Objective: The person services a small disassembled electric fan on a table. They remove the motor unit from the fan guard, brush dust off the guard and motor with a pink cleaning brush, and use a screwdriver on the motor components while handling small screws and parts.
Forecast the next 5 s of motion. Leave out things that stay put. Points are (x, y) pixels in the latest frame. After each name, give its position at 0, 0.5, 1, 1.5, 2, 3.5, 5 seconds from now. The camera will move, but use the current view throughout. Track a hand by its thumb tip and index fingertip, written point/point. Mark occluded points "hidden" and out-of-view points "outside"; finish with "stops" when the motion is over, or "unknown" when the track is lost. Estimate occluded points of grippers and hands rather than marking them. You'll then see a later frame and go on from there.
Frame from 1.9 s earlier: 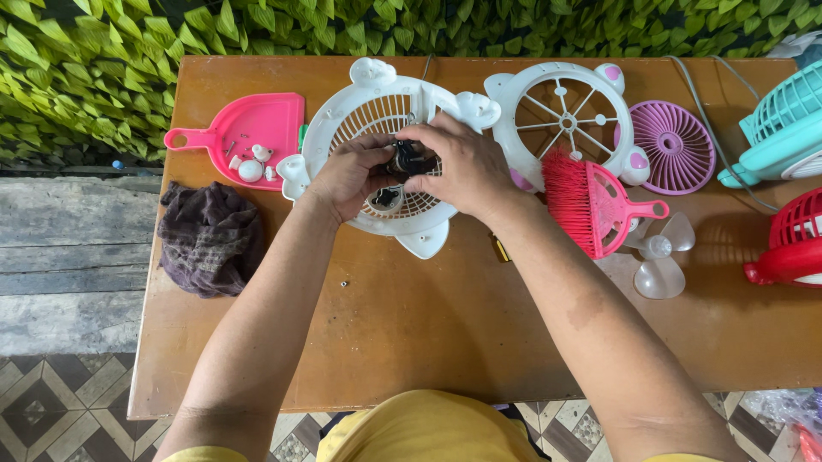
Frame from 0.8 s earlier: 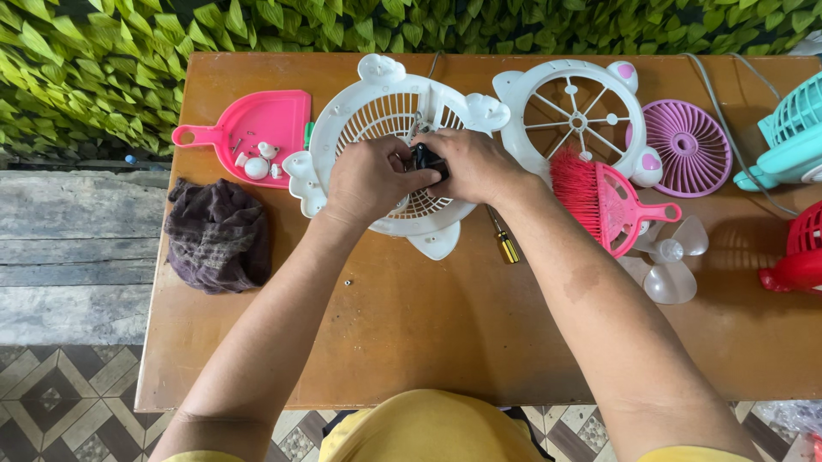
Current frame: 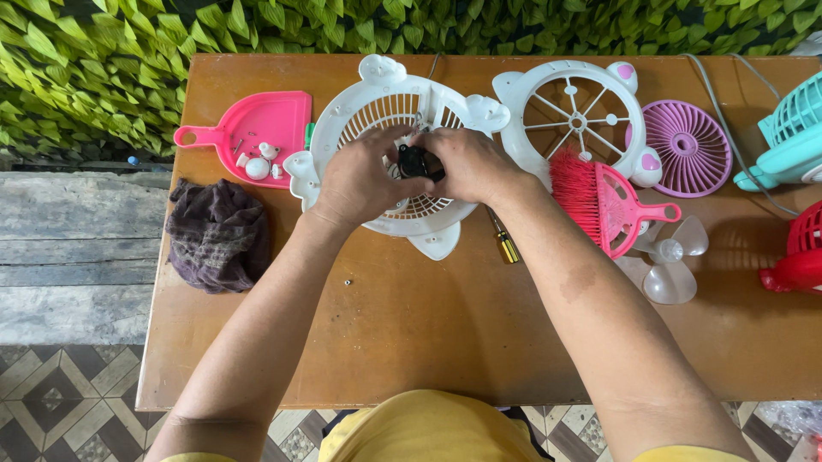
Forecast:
black motor end bracket: (411, 160) (408, 162) (408, 167) (404, 162) hidden (405, 166) (361, 146)
left hand: (421, 193)/(407, 133) (416, 195)/(402, 133) (417, 184)/(416, 148) (418, 195)/(398, 131) (411, 190)/(415, 175) (412, 190)/(412, 146) (366, 157)/(376, 114)

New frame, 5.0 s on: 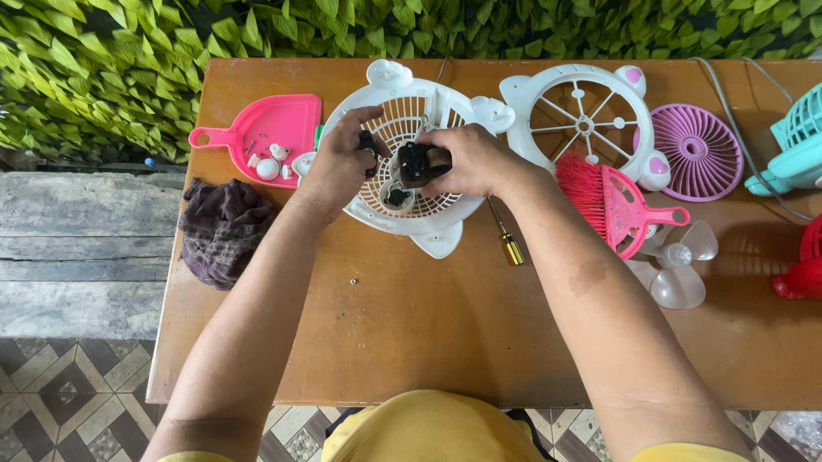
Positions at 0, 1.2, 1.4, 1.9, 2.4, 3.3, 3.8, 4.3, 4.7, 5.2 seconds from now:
black and metal fan motor: (416, 163) (424, 137) (421, 133) (412, 136) stops
black motor end bracket: (367, 149) (379, 146) (378, 145) (365, 145) (377, 146) (387, 146) (391, 155) (390, 154) (382, 153) (379, 155)
left hand: (372, 159)/(382, 117) (369, 156)/(379, 124) (369, 159)/(377, 124) (374, 158)/(365, 127) (386, 157)/(374, 130) (406, 163)/(377, 133) (403, 180)/(378, 137) (405, 172)/(376, 139) (397, 178)/(372, 132) (392, 180)/(370, 131)
right hand: (428, 198)/(416, 143) (426, 163)/(425, 122) (424, 153)/(416, 124) (417, 151)/(405, 122) (431, 137)/(425, 107) (424, 147)/(416, 105) (421, 156)/(416, 103) (423, 155)/(420, 103) (419, 158)/(417, 100) (413, 160)/(415, 98)

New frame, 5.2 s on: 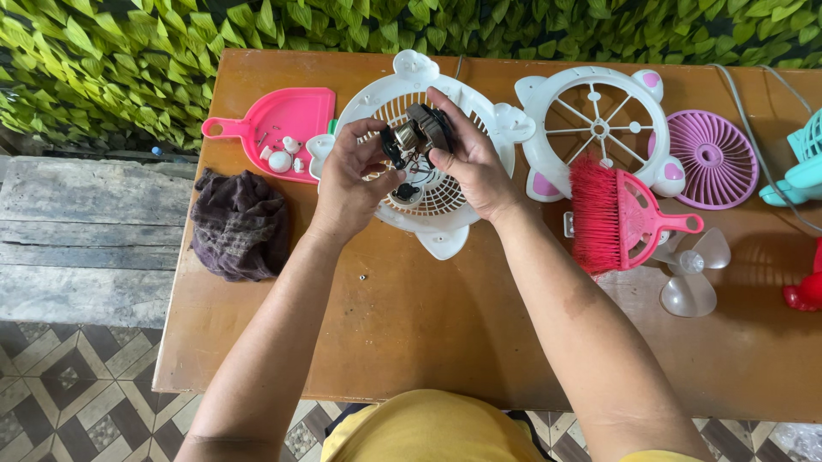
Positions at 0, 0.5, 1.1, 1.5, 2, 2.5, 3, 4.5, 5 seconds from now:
black and metal fan motor: (426, 130) (425, 132) (428, 134) (425, 139) (427, 142) (426, 147) (428, 156) (430, 154) (441, 144)
black motor end bracket: (392, 149) (398, 146) (409, 148) (408, 147) (410, 151) (412, 153) (416, 158) (415, 153) (436, 152)
left hand: (403, 175)/(383, 125) (406, 173)/(388, 126) (418, 172)/(396, 123) (418, 171)/(399, 119) (421, 178)/(393, 122) (422, 184)/(397, 125) (429, 193)/(406, 125) (429, 189)/(407, 123) (456, 179)/(413, 139)
right hand: (426, 155)/(430, 92) (424, 161)/(428, 95) (428, 163)/(443, 88) (421, 171)/(448, 86) (425, 179)/(442, 91) (447, 159)/(437, 103) (448, 171)/(429, 116) (463, 157)/(436, 121) (473, 136)/(431, 123)

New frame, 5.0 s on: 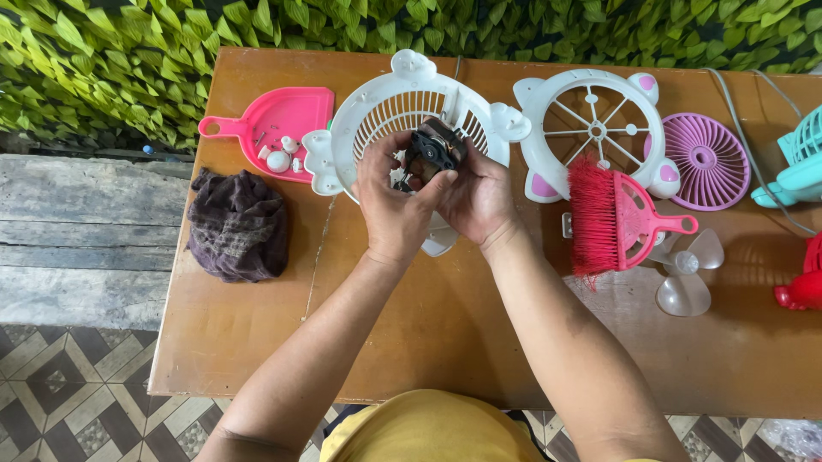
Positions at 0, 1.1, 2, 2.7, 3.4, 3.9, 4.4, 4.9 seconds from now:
black and metal fan motor: (438, 144) (436, 133) (432, 139) (432, 152) (417, 129) (416, 135) (410, 154) (400, 169)
black motor end bracket: (433, 151) (425, 134) hidden (435, 163) (418, 138) (417, 147) (411, 168) hidden
white slotted rear fan guard: (417, 149) (419, 150) (421, 151) (422, 151) (424, 150) (422, 146) (425, 131) (426, 129)
left hand: (452, 179)/(410, 139) (434, 155)/(416, 117) (409, 150)/(415, 131) (425, 186)/(414, 125) (399, 152)/(396, 110) (399, 158)/(391, 121) (390, 174)/(380, 134) (377, 189)/(373, 158)
right hand: (469, 135)/(428, 122) (474, 123)/(442, 109) (430, 157)/(442, 121) (455, 164)/(444, 131) (436, 147)/(430, 111) (435, 157)/(435, 114) (429, 170)/(436, 123) (423, 185)/(424, 138)

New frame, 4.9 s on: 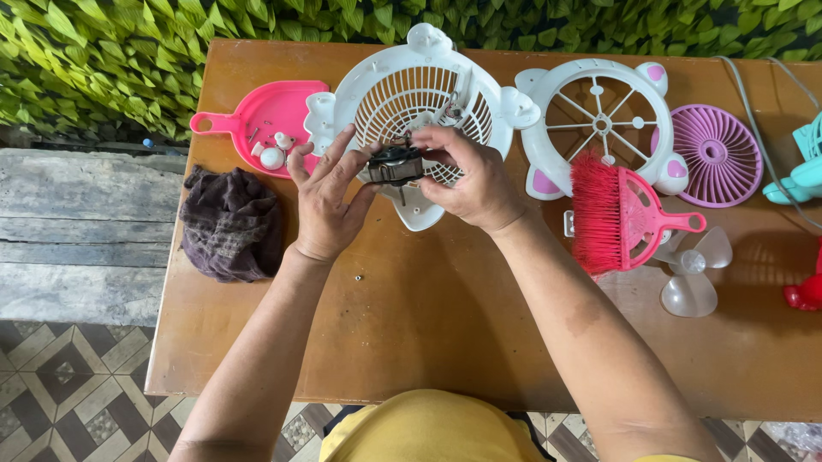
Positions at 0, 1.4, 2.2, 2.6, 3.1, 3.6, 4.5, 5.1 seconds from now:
black and metal fan motor: (396, 166) (402, 175) (403, 156) (382, 160) (375, 172) (367, 177) (381, 240) (376, 238)
white slotted rear fan guard: (423, 123) (423, 124) (414, 118) (413, 116) (412, 118) (405, 118) (425, 170) (416, 173)
left hand: (372, 185)/(368, 154) (385, 197)/(373, 166) (382, 162)/(379, 139) (360, 135)/(374, 148) (372, 174)/(364, 151) (367, 193)/(353, 165) (388, 271)/(360, 219) (378, 270)/(361, 215)
right hand: (420, 182)/(420, 133) (429, 187)/(425, 154) (419, 169)/(422, 137) (398, 179)/(395, 151) (388, 192)/(388, 165) (401, 214)/(409, 157) (381, 312)/(382, 297) (368, 277)/(370, 274)

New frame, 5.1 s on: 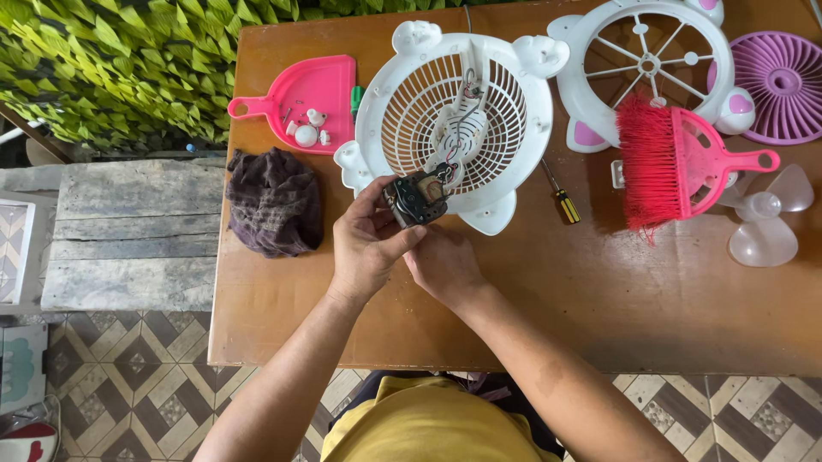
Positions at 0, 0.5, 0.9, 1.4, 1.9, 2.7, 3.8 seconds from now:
black and metal fan motor: (415, 199) (414, 197) (419, 200) (421, 206) (434, 209) (445, 207) (452, 204)
white slotted rear fan guard: (452, 126) (455, 122) (456, 122) (462, 122) (465, 122) stops
small silver screw: hidden hidden (460, 280) (418, 181) (424, 190) (432, 184) (445, 180)
left hand: (419, 230)/(398, 177) (421, 227)/(392, 177) (426, 230)/(399, 180) (436, 233)/(408, 180) (446, 237)/(416, 184) (453, 235)/(425, 178) (459, 234)/(435, 175)
right hand: (408, 244)/(411, 241) (419, 250)/(425, 243) (458, 273)/(462, 272) (420, 176)/(427, 170) (432, 189)/(426, 179) (438, 182)/(436, 175) (447, 183)/(447, 176)

